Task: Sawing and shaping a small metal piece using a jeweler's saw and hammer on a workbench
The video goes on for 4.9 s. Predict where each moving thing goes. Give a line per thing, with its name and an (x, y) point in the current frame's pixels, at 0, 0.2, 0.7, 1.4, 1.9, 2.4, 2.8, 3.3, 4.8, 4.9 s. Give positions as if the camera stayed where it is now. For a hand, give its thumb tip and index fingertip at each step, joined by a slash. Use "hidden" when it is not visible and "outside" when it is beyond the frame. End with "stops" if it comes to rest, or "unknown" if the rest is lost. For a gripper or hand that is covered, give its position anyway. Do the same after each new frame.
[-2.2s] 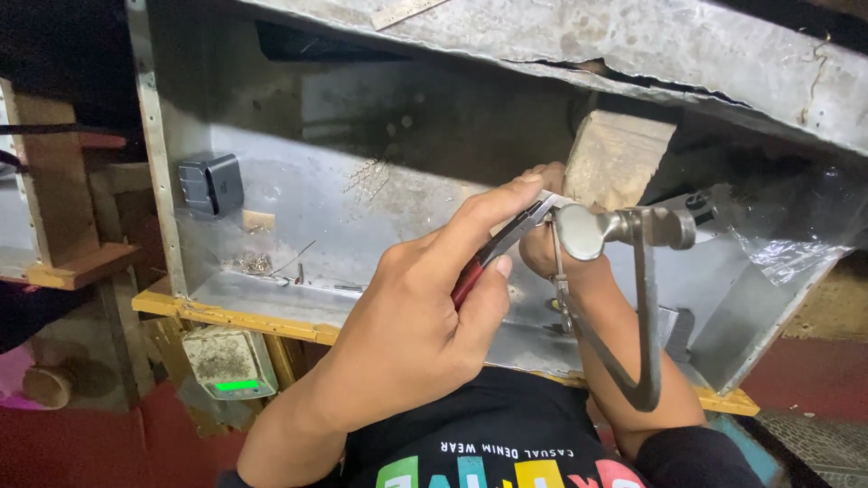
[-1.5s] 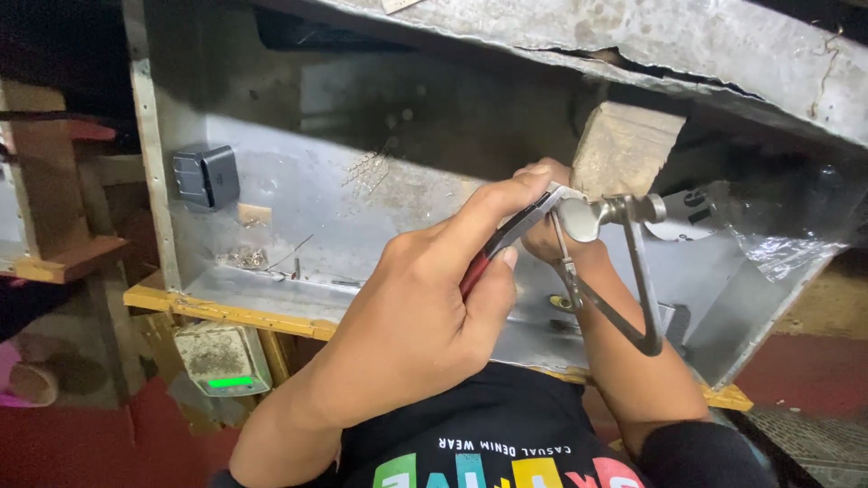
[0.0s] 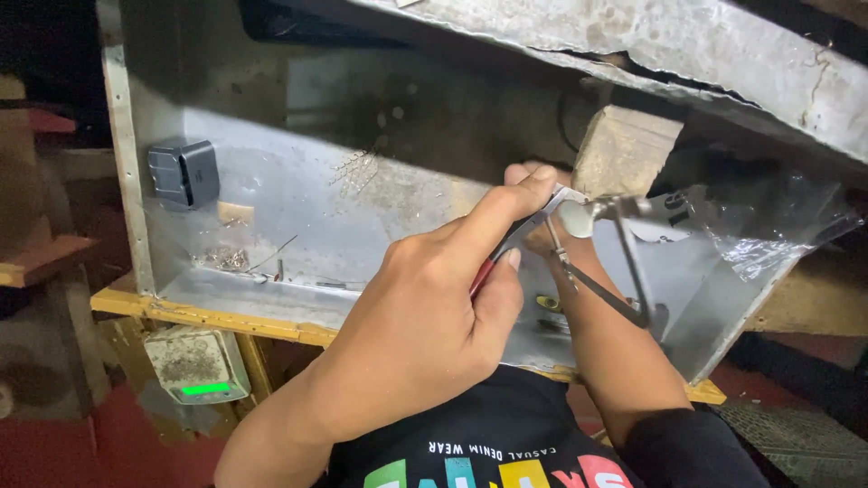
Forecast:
jeweler's saw: (625, 247) (681, 265) (654, 257) (702, 261) (625, 248) (620, 245) (633, 249) (793, 331) (635, 266) (642, 262)
right hand: (563, 216)/(517, 195) (577, 221)/(524, 200) (514, 215)/(539, 197) (522, 227)/(542, 201) (519, 223)/(536, 191) (510, 221)/(524, 182) (522, 224)/(534, 180) (585, 206)/(576, 192) (517, 219)/(522, 211) (518, 220)/(525, 211)

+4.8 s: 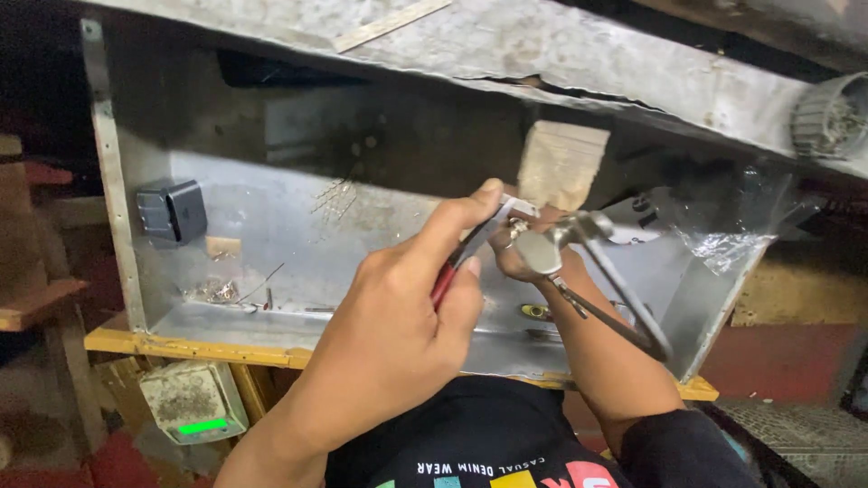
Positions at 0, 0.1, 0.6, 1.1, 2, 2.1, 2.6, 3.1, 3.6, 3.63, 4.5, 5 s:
jeweler's saw: (606, 268) (612, 264) (600, 264) (586, 251) (640, 268) (586, 257) (616, 276) (580, 260) (578, 251) (576, 252) (633, 251) (584, 242)
right hand: (492, 231)/(496, 223) (493, 233)/(499, 224) (491, 244)/(512, 225) (479, 229)/(510, 212) (510, 207)/(522, 216) (485, 220)/(506, 223) (535, 212)/(532, 215) (530, 199)/(521, 209) (505, 186)/(505, 209) (494, 183)/(500, 211) (569, 178)/(572, 194) (515, 196)/(536, 206)

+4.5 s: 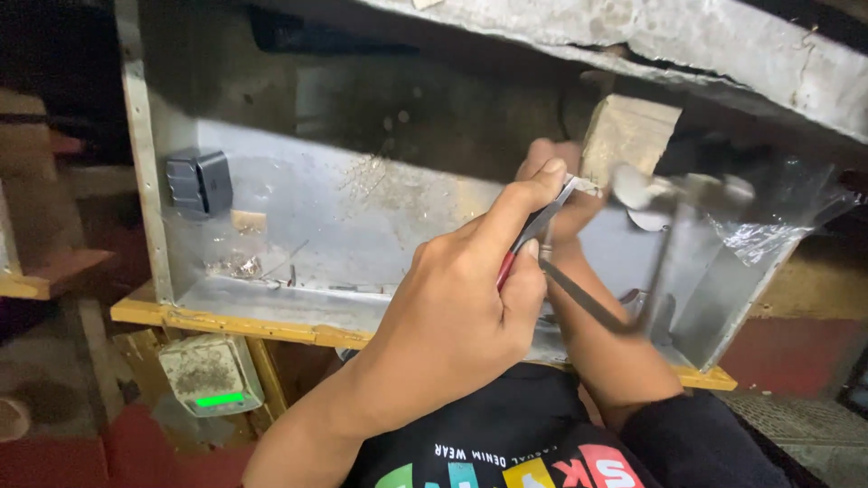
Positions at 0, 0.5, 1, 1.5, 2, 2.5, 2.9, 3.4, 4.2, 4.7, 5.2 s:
jeweler's saw: (667, 240) (619, 229) (665, 238) (622, 231) (696, 249) (625, 233) (624, 241) (684, 250) (614, 236) (649, 262) (614, 240)
right hand: (605, 164)/(604, 180) (551, 180)/(570, 192) (577, 171)/(569, 192) (548, 185)/(539, 204) (554, 187)/(561, 196) (550, 177)/(545, 193) (545, 172)/(545, 197) (584, 163)/(555, 192) (535, 175)/(535, 196) (544, 176)/(533, 194) (523, 160)/(519, 185)

